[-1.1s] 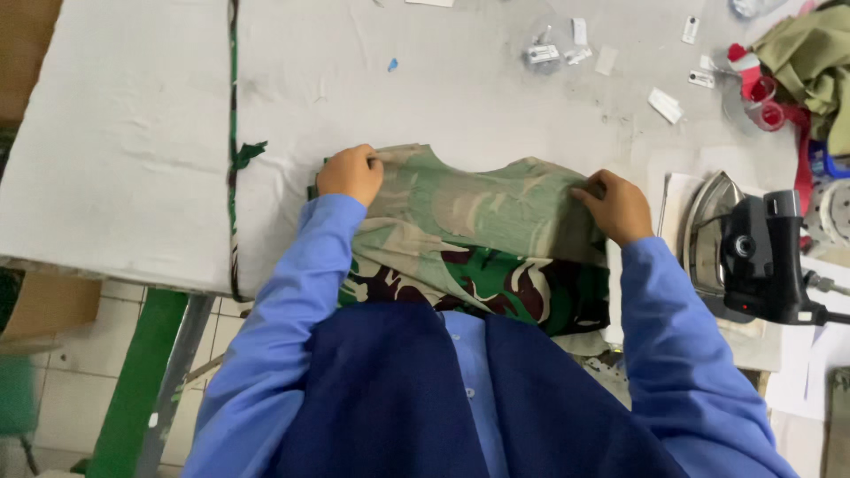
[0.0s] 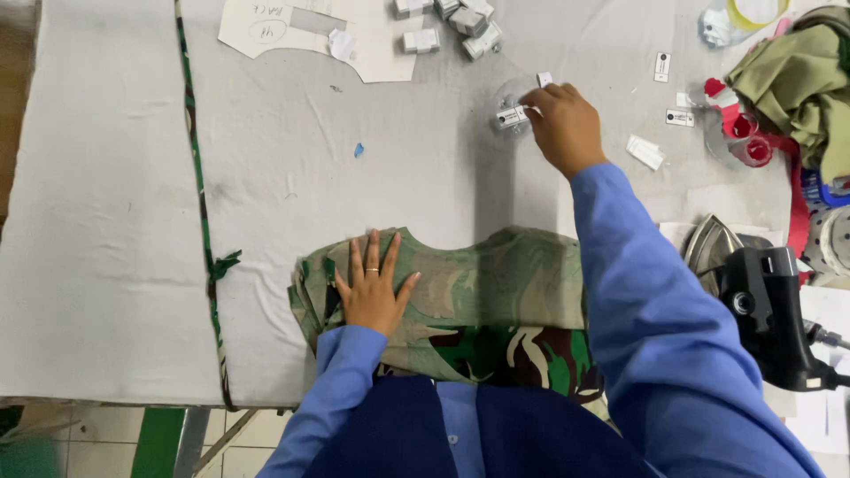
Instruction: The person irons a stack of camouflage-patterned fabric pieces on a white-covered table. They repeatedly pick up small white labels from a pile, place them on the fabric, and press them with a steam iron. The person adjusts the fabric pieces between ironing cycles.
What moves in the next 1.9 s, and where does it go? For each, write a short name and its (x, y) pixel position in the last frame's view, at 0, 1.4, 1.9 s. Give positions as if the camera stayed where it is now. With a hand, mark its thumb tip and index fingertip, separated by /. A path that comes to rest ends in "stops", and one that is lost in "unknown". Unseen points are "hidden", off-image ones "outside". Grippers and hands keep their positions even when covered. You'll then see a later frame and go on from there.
small white label: hidden (529, 95) (462, 256)
right hand: (531, 119)/(525, 110) (518, 107)/(532, 90) (472, 264)/(470, 240)

